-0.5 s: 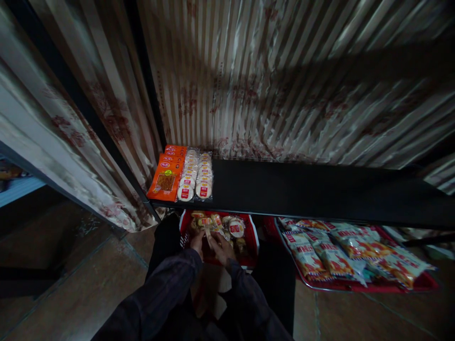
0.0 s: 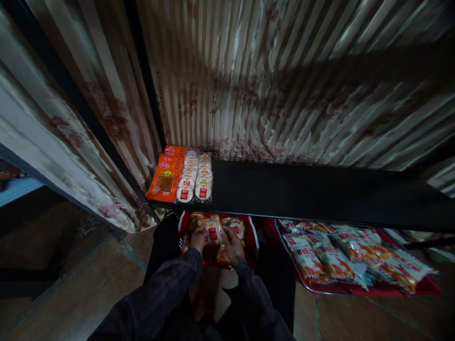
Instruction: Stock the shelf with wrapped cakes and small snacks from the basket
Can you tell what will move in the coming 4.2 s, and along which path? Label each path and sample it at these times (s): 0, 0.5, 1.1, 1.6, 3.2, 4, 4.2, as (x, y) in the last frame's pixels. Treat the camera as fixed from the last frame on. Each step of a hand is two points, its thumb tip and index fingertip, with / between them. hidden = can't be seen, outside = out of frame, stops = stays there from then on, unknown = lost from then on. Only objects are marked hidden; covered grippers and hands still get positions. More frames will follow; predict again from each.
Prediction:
round white wrapped cake with red label: (215, 227) (222, 221) (226, 205) (229, 196) (226, 174) (223, 166) (221, 163)

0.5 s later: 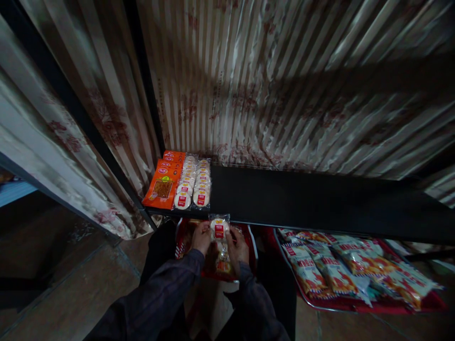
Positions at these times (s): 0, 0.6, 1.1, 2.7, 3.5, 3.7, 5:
round white wrapped cake with red label: (220, 229) (224, 213) (227, 203) (224, 180) (221, 172) (220, 170) (218, 165)
left hand: (213, 230)/(211, 225) (217, 217)/(217, 210) (223, 209)/(223, 201) (229, 187)/(230, 184) unknown
right hand: (228, 232)/(227, 227) (232, 215)/(231, 215) (234, 206)/(234, 206) (230, 183)/(231, 185) (226, 174)/(227, 175) (226, 172)/(227, 174) (224, 168)/(224, 169)

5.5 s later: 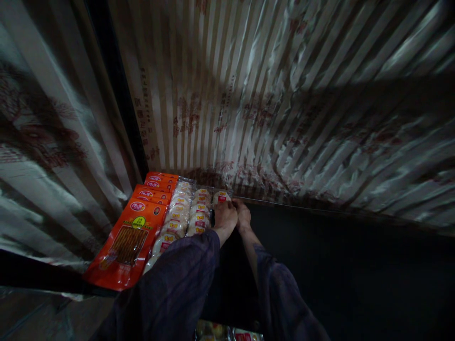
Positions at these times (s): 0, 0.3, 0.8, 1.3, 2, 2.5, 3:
left hand: (231, 205)/(234, 206) (232, 210)/(236, 206) (230, 209)/(232, 207) (228, 209)/(233, 209) (235, 229)/(241, 231) (237, 254)/(241, 245) (240, 302)/(239, 279)
right hand: (231, 205)/(230, 201) (230, 203)/(228, 202) (230, 202)/(227, 202) (228, 205)/(228, 201) (234, 226)/(231, 218) (239, 241)/(232, 237) (238, 281)/(229, 262)

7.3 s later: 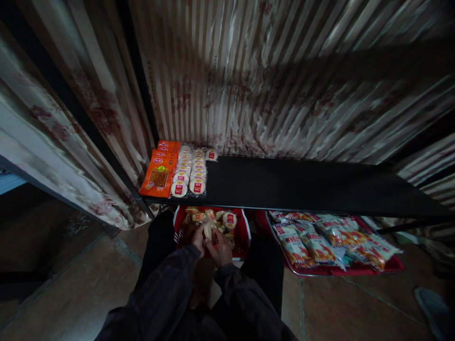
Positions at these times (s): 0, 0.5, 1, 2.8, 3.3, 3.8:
round white wrapped cake with red label: (208, 230) (214, 228) (215, 229) (219, 203) (219, 199) (220, 195)
right hand: (208, 240)/(211, 229) (217, 235)/(216, 229) (223, 233)/(223, 230) (227, 205)/(226, 203) (228, 200)/(226, 198) (228, 198)/(227, 196)

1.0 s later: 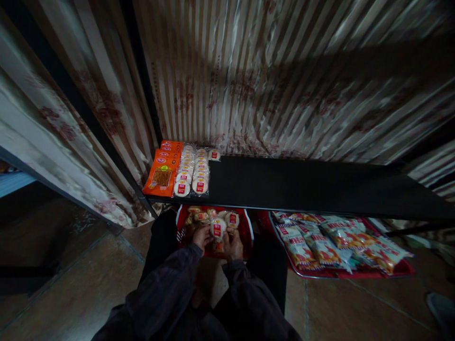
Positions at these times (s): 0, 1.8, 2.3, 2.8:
round white wrapped cake with red label: (218, 228) (221, 202) (222, 198) (222, 195)
right hand: (225, 232)/(225, 230) (229, 205)/(228, 203) (230, 200)/(229, 198) (230, 197)/(229, 196)

